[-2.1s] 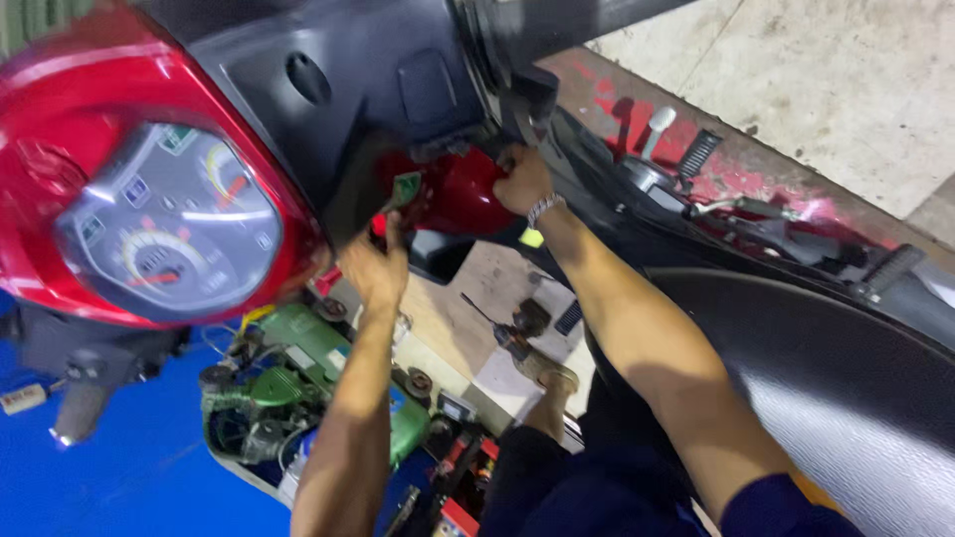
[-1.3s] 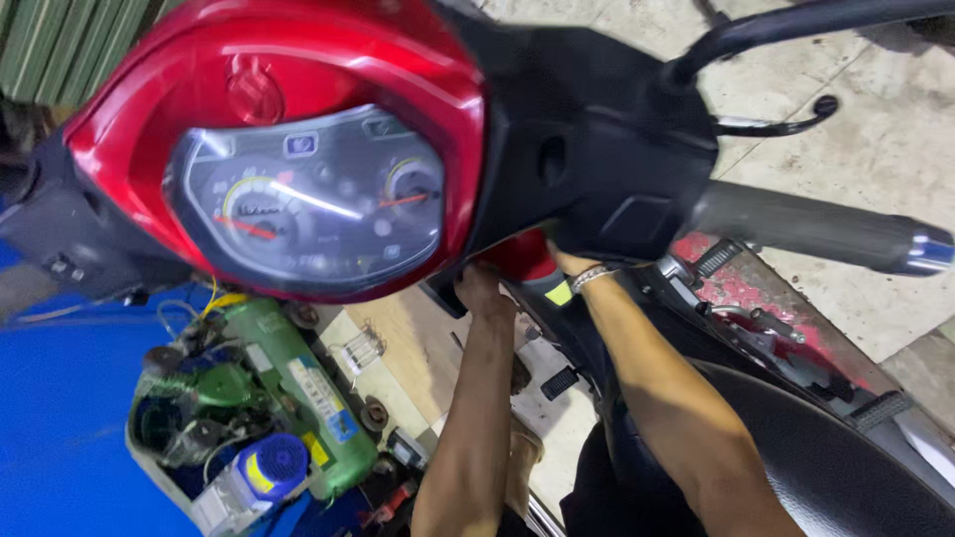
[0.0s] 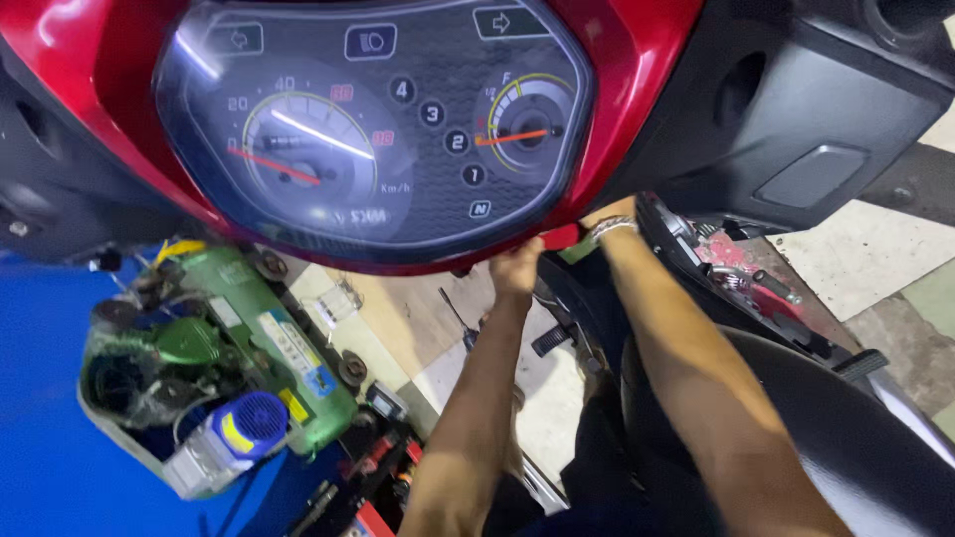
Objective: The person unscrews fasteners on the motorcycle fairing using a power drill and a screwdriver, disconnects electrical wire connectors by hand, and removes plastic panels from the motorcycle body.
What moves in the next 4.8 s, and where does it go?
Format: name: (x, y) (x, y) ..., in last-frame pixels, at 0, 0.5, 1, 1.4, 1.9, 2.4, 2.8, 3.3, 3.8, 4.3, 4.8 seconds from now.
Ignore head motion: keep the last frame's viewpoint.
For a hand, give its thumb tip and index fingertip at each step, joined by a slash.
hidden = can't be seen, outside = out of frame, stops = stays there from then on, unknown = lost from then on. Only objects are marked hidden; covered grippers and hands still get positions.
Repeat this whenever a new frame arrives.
red plastic fairing panel: (555, 239) (558, 225) (634, 215) (621, 297) (425, 407) (404, 320) (407, 281) (382, 253) stops
left hand: (543, 237)/(535, 237) (507, 230)/(486, 213) (708, 232)/(678, 209) (571, 386)/(553, 361) (379, 479)/(377, 462) (382, 360)/(379, 354) (410, 311)/(403, 298) (425, 356)/(432, 349) outside/(581, 535) (528, 450)/(529, 443) (490, 337)/(464, 338)
right hand: (577, 184)/(581, 175) (618, 202)/(607, 198) (762, 173)/(759, 165) (743, 315)/(750, 292) (466, 452)/(482, 413) (392, 455)/(403, 424) (442, 443)/(451, 420) (454, 491)/(466, 465) outside outside (514, 472)/(526, 455)

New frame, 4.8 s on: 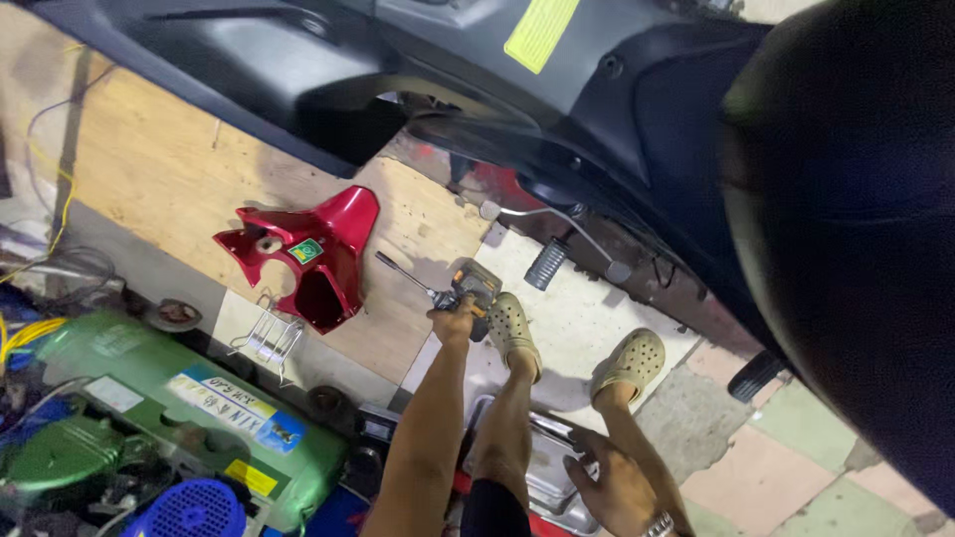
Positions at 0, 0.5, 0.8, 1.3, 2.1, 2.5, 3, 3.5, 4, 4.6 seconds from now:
black and orange impact driver: (466, 291) (477, 371) (491, 351) (475, 282) (502, 284) stops
black and red cordless drill: (201, 60) (201, 60) (201, 60) (201, 60) (201, 60) (201, 60) (201, 60) (154, 153) outside (590, 470)
left hand: (473, 291)/(442, 306) (479, 395)/(438, 373) (495, 361)/(454, 351) (464, 329)/(448, 324) (265, 406)/(277, 399) (230, 275)/(247, 277) (267, 111)/(235, 105) (155, 164)/(175, 186) outside/(97, 476) (544, 96)/(556, 106)
right hand: (570, 460)/(576, 428) (505, 450)/(519, 382) (523, 407)/(536, 357) (482, 390)/(494, 368) (377, 450)/(392, 402) (200, 327)/(223, 295) (211, 193)/(223, 181) (180, 224)/(197, 187) outside/(266, 492) (534, 473)/(615, 346)

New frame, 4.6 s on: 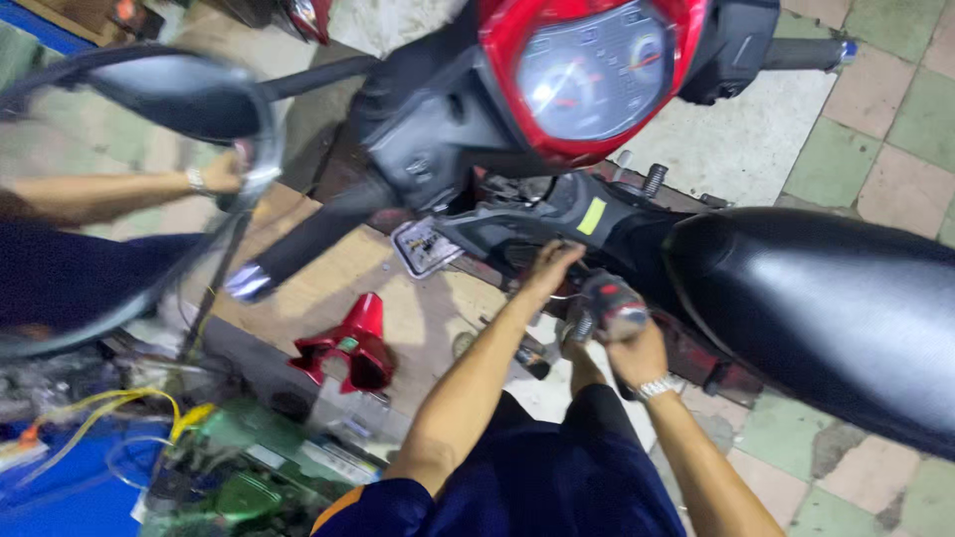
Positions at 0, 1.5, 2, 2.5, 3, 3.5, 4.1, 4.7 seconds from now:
black and red cordless drill: (612, 309) (604, 202) (599, 200) (609, 203) (673, 187) (648, 177) (649, 178) (632, 188)
left hand: (579, 244)/(580, 245) (546, 229)/(533, 215) (545, 213)/(536, 202) (554, 220)/(540, 210) (568, 198)/(550, 189) (576, 187)/(563, 168) stops
right hand: (601, 322)/(612, 295) (609, 228)/(614, 197) (604, 232)/(617, 212) (609, 233)/(620, 209) (655, 222)/(661, 205) (632, 208)/(641, 185) (633, 209)/(642, 186) (643, 218)/(639, 164)

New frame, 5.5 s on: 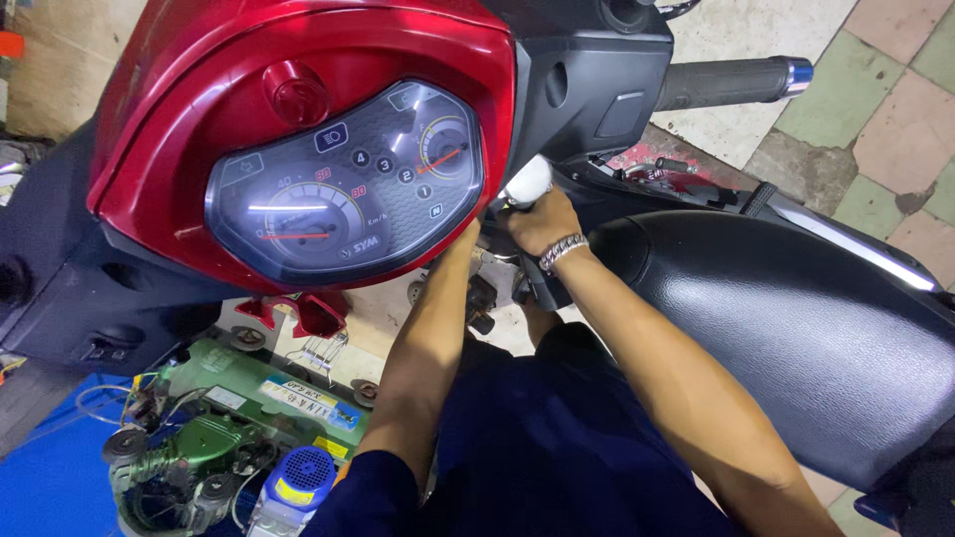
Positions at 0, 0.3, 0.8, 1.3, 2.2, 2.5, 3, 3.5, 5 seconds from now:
black and red cordless drill: (524, 185) (510, 186) (503, 196) (518, 186) (579, 248) (592, 258) (673, 267) (688, 267) (685, 266)
black plastic cover with yellow sticker: (512, 212) (512, 212) (512, 212) (512, 212) (512, 212) (512, 212) (512, 212) (512, 212) (545, 208)
left hand: (484, 173)/(471, 154) (488, 172)/(474, 153) (485, 177)/(471, 161) (489, 164)/(474, 150) (498, 144)/(485, 128) (466, 155)/(458, 142) (459, 188)/(457, 177) (502, 201)/(494, 198) (498, 191)/(471, 186)
right hand: (501, 212)/(514, 187) (497, 218)/(524, 182) (493, 224)/(516, 186) (504, 212)/(527, 186) (551, 287)/(560, 257) (569, 297)/(580, 268) (632, 298)/(640, 281) (648, 296)/(652, 277) (649, 298)/(647, 283)

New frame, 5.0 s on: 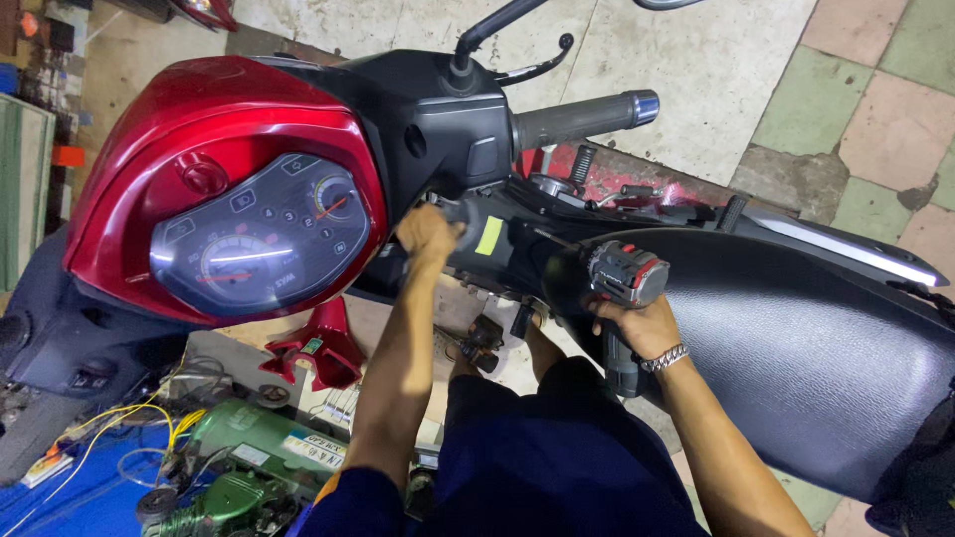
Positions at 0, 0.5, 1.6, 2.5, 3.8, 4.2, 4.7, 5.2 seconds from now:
black and red cordless drill: (625, 276) (630, 274) (731, 536) outside outside outside outside outside
black plastic cover with yellow sticker: (492, 237) (457, 315) (514, 451) (628, 464) (744, 375) stops
left hand: (464, 228)/(440, 227) (424, 337)/(413, 340) (469, 510)/(470, 491) (570, 520)/(572, 503) outside outside outside outside
right hand: (596, 309)/(594, 296) (599, 309)/(595, 296) outside/(684, 530) outside outside outside outside outside

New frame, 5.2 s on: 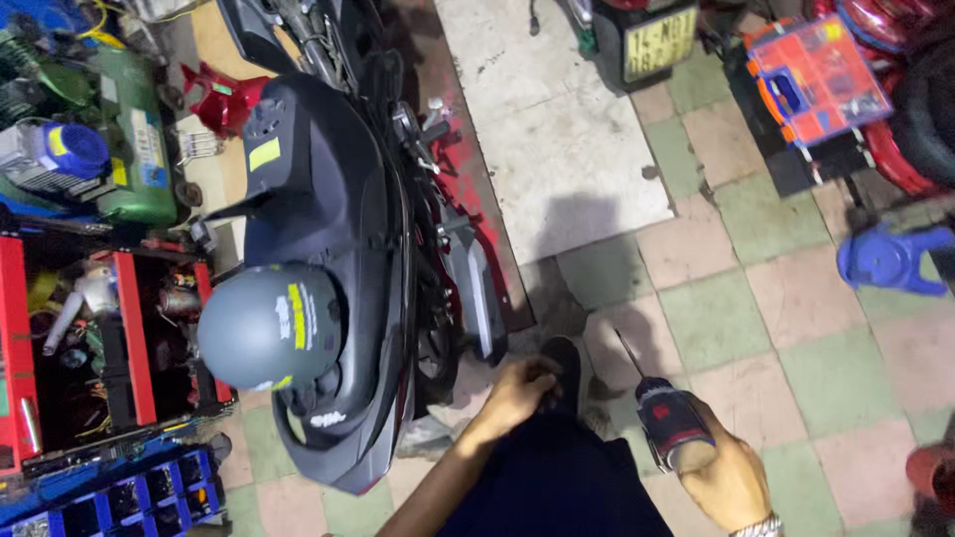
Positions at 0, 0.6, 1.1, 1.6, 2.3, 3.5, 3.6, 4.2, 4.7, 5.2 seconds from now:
black and red cordless drill: (671, 425) (603, 12) (563, 81) (532, 89) (453, 46) (466, 56) (481, 67) (483, 46) (483, 46) hidden
small metal tray with screws: (321, 81) (321, 81) (321, 81) (321, 81) (321, 81) (423, 85) (437, 82) (448, 68) stops
left hand: (550, 376)/(557, 373) (550, 118)/(549, 126) (596, 117)/(594, 112) (532, 91)/(529, 90) (386, 78)/(372, 79) (463, 80)/(459, 82) (472, 81)/(463, 83) (484, 93)/(481, 98) (374, 18)/(371, 24) outside
right hand: (683, 447)/(686, 390) (630, 142)/(606, 113) (578, 140)/(576, 138) (561, 130)/(543, 113) (484, 91)/(472, 74) (494, 97)/(484, 77) (506, 106)/(498, 85) (505, 107)/(505, 89) (444, 34)/(438, 33) (437, 72)/(439, 76)

